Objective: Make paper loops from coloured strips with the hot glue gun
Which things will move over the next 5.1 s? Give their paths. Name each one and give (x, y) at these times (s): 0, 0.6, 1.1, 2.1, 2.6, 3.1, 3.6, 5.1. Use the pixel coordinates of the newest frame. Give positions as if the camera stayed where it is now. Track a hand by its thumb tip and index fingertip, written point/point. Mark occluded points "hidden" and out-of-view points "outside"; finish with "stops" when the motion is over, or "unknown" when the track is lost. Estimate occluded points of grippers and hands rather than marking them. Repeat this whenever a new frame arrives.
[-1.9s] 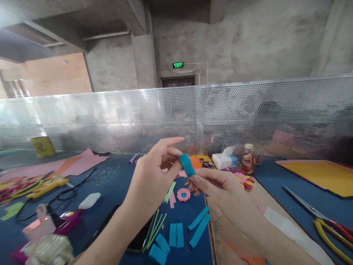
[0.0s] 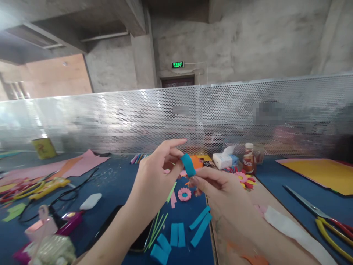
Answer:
left hand: (178, 162)/(185, 142) (176, 160)/(184, 140) (176, 161)/(183, 140) (178, 162)/(186, 142) (178, 161)/(185, 141) (179, 161)/(184, 140) (174, 160)/(181, 139) (180, 164)/(191, 151)
right hand: (192, 177)/(189, 184) (193, 175)/(187, 181) (193, 175)/(188, 182) (193, 174)/(190, 183) (195, 175)/(193, 187) (196, 176)/(196, 192) (196, 177)/(191, 183) (243, 205)/(246, 216)

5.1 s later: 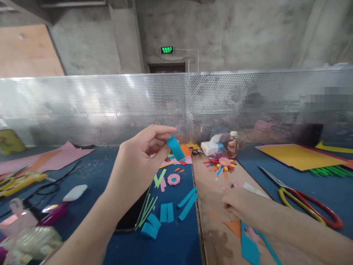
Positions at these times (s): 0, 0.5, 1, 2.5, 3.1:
short folded blue paper strip: (176, 149) (183, 164) (178, 196) (150, 243) hidden
long blue paper strip: (187, 197) (187, 197) (187, 197) hidden (179, 215)
left hand: (167, 146)/(177, 132) (180, 158)/(192, 151) (174, 189)/(184, 181) (142, 249)/(152, 235) (181, 210)/(177, 225)
right hand: (224, 181)/(226, 190) outside/(181, 256) (208, 214)/(203, 214) (181, 205)/(183, 205) (186, 239)/(174, 237)

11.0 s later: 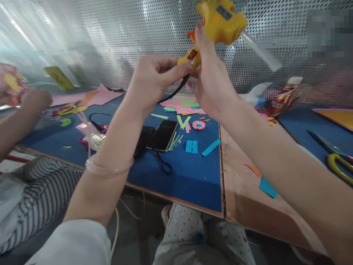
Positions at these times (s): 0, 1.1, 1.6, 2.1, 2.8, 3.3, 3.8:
yellow hot glue gun: (215, 26) (174, 36) (163, 51) (157, 83) (163, 90) (167, 94) (170, 64)

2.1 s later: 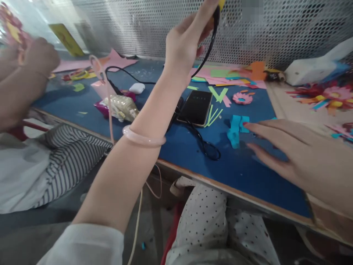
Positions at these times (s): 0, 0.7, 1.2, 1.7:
short folded blue paper strip: (234, 138) (234, 138) (236, 140) (251, 129)
yellow hot glue gun: (222, 4) (225, 24) (228, 35) outside
left hand: (208, 4)/(211, 28) (220, 17)/(224, 35) (220, 30)/(223, 44) (242, 24)/(243, 26)
right hand: (278, 162)/(243, 142) (257, 134)/(243, 125) (256, 146)/(251, 146) (247, 0)/(230, 32)

